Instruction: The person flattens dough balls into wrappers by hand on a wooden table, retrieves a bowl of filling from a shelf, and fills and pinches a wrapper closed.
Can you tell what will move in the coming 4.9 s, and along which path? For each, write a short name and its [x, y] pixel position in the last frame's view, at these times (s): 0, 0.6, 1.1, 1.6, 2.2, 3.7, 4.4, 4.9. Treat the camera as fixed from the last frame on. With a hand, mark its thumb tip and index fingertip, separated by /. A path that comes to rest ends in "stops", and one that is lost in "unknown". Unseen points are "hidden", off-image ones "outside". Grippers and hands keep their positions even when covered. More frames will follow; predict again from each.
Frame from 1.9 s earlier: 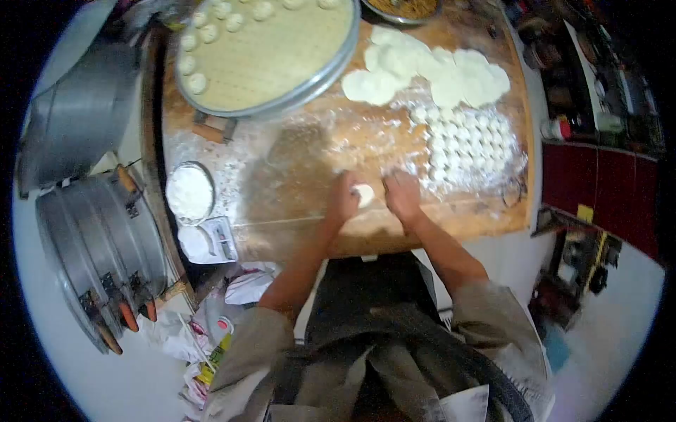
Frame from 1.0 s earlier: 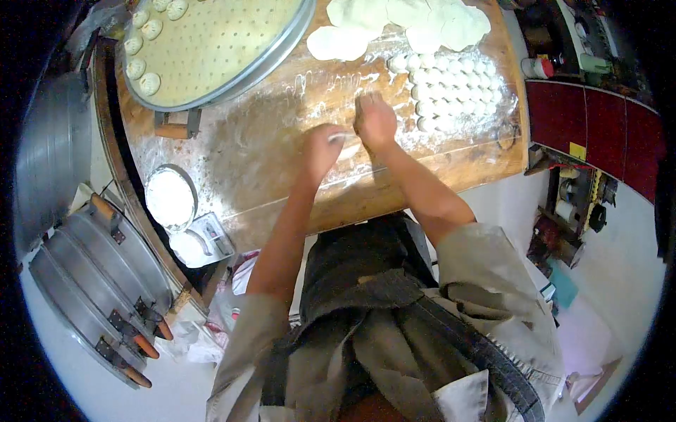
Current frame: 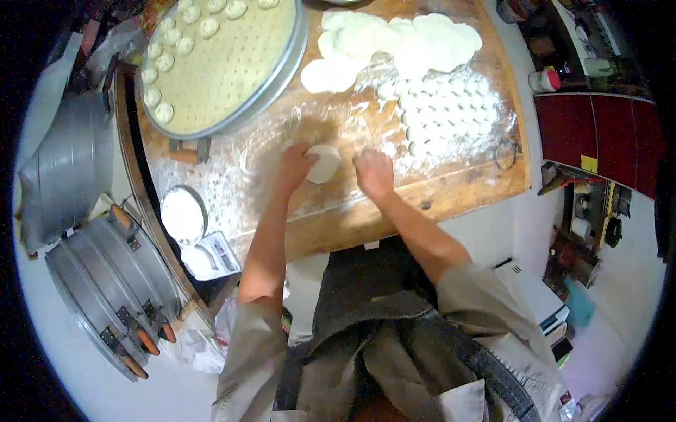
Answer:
wooden rolling pin: [354, 193] hidden hidden hidden [355, 179] [349, 175] hidden hidden
white dough piece: [321, 164] [325, 76] [325, 76] [325, 76] [325, 76] [325, 76] hidden hidden
white dough piece: [387, 92] [387, 90] [374, 131] [362, 169] [347, 173] [327, 167] [367, 64] [367, 64]
left hand: [314, 156]/[309, 145] [391, 98]/[395, 80] [375, 146]/[363, 123] [360, 170]/[354, 160] [338, 175]/[338, 165] [318, 167]/[317, 161] [423, 160]/[425, 140] [365, 156]/[361, 133]
right hand: [360, 161]/[358, 160] [367, 176]/[365, 167] [377, 186]/[372, 180] [370, 157]/[368, 152] [365, 155]/[362, 152] [363, 153]/[362, 153] [369, 172]/[370, 159] [377, 188]/[374, 177]

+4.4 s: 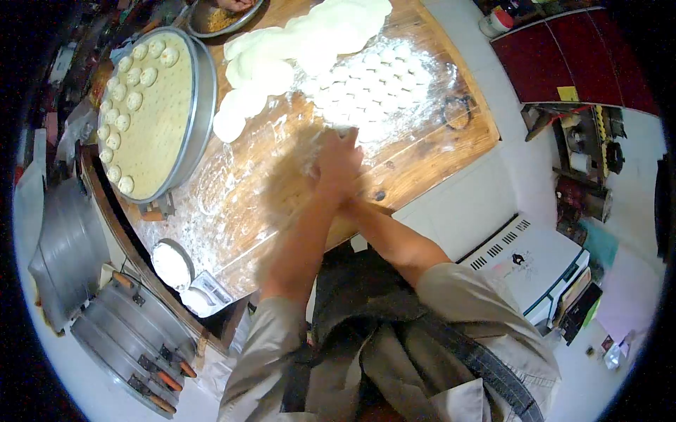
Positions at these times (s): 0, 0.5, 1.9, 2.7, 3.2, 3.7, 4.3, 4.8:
white dough piece: [344, 135] hidden [286, 199] [285, 188] [275, 196] [249, 110] stops
left hand: [357, 152]/[352, 130] [298, 168]/[285, 147] [283, 192]/[281, 188] [277, 179]/[277, 174] [261, 191]/[262, 186] [280, 155]/[279, 148] [305, 165]/[298, 154] [282, 167]/[262, 148]
right hand: [311, 180]/[308, 167] [323, 193]/[317, 183] [313, 179]/[312, 178] [300, 168]/[300, 168] [306, 173]/[305, 172] [316, 180]/[312, 176] [318, 189]/[312, 180] [317, 189]/[313, 183]

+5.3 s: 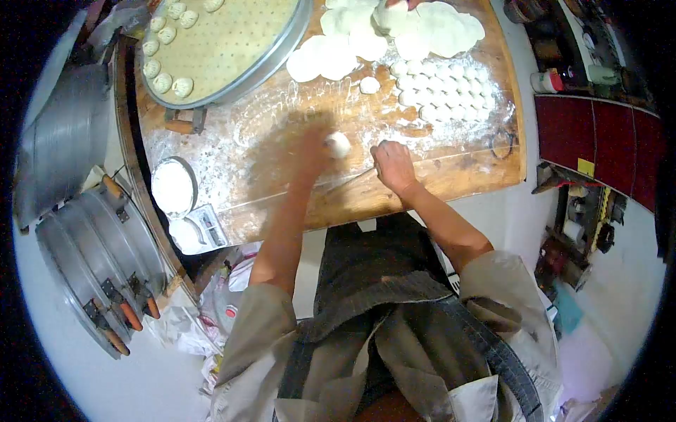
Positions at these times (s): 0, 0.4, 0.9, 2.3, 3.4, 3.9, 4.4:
wooden rolling pin: [361, 175] [361, 155] [353, 166] [339, 170] hidden hidden hidden
white dough piece: [336, 146] [355, 154] [344, 156] [316, 163] [328, 66] stops
white dough piece: [369, 85] [369, 85] [369, 85] [369, 85] [369, 85] [357, 111] [347, 137]
left hand: [329, 141]/[328, 132] [355, 148]/[354, 142] [340, 149]/[339, 145] [304, 152]/[305, 145] [361, 101]/[355, 82] [357, 141]/[355, 124] [351, 122]/[346, 103]
right hand: [378, 159]/[375, 153] [364, 128]/[363, 124] [365, 138]/[362, 135] [353, 144]/[351, 140] [355, 154]/[351, 144] [381, 161]/[377, 153] [385, 160]/[382, 154]

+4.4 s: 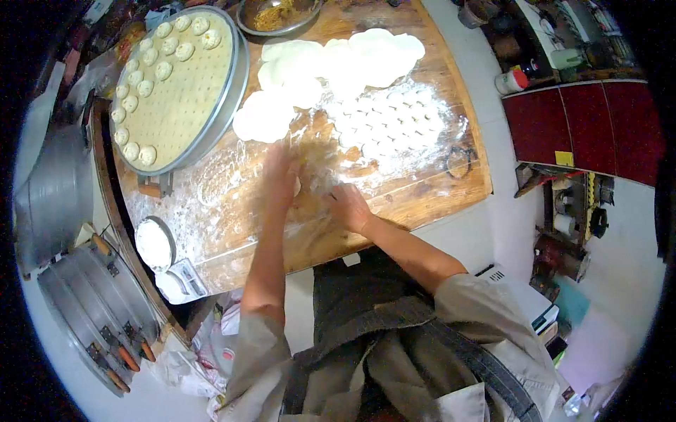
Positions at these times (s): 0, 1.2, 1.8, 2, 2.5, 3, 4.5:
wooden rolling pin: hidden [307, 202] [298, 210] [297, 202] [291, 191] hidden hidden
white dough piece: [295, 187] [299, 196] [293, 195] [288, 191] [281, 192] [298, 94] [298, 94]
left hand: [297, 172]/[289, 154] [296, 197]/[294, 186] [284, 187]/[285, 183] [281, 191]/[281, 187] [271, 192]/[270, 185] [314, 134]/[309, 115] [315, 196]/[311, 185]
right hand: [333, 204]/[329, 199] [311, 175]/[309, 172] [306, 181]/[305, 177] [304, 177]/[302, 176] [301, 165]/[301, 166] [315, 195]/[312, 191] [326, 181]/[325, 179]

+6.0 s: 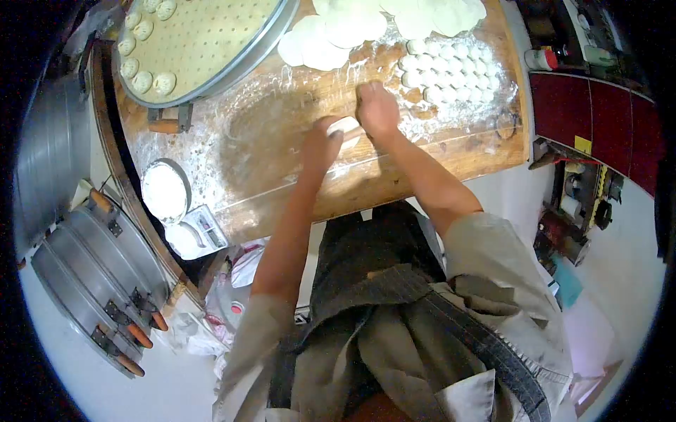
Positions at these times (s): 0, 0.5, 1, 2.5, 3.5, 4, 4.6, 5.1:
wooden rolling pin: [356, 132] [352, 136] hidden [380, 160] [365, 133] [358, 127] hidden hidden
white dough piece: hidden hidden hidden [364, 150] [356, 129] [344, 135] hidden hidden
white dough piece: hidden hidden hidden hidden hidden [407, 64] [407, 59] [393, 98]
left hand: [334, 133]/[335, 125] [334, 123]/[331, 113] [416, 95]/[418, 76] [361, 146]/[358, 138] [356, 130]/[353, 121] [334, 133]/[328, 124] [415, 77]/[417, 60] [387, 117]/[378, 95]
right hand: [363, 103]/[363, 102] [366, 117]/[365, 116] [373, 140]/[372, 132] [390, 135]/[390, 131] [373, 103]/[373, 102] [370, 97]/[369, 97] [384, 136]/[381, 131] [392, 144]/[390, 137]

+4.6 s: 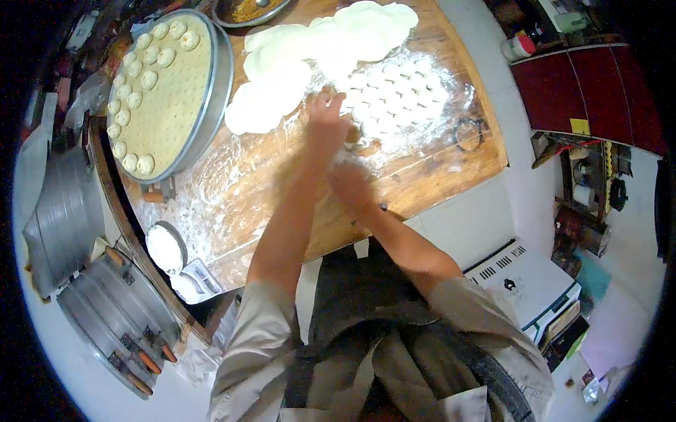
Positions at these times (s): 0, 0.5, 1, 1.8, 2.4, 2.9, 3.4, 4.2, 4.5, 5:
wooden rolling pin: hidden hidden hidden [325, 200] [313, 191] [304, 177] [301, 186] [318, 203] [324, 209] [324, 209]
white dough piece: [332, 101] [332, 143] [333, 179] [313, 188] [301, 184] [300, 181] [297, 178] [262, 121] stops
left hand: [344, 117]/[340, 100] [326, 164]/[314, 144] [325, 175]/[318, 163] [304, 180]/[305, 172] [300, 182]/[299, 173] [295, 176]/[294, 173] [289, 173]/[287, 168] [298, 132]/[296, 121] [339, 95]/[347, 77] [328, 160]/[317, 137]
right hand: [337, 180]/[334, 175] [343, 186]/[341, 180] [344, 177]/[341, 172] [328, 168]/[325, 166] [318, 161]/[317, 159] [306, 149]/[305, 146] [312, 157]/[310, 156] [319, 180]/[322, 177] [328, 190]/[327, 180] [338, 193]/[334, 184]

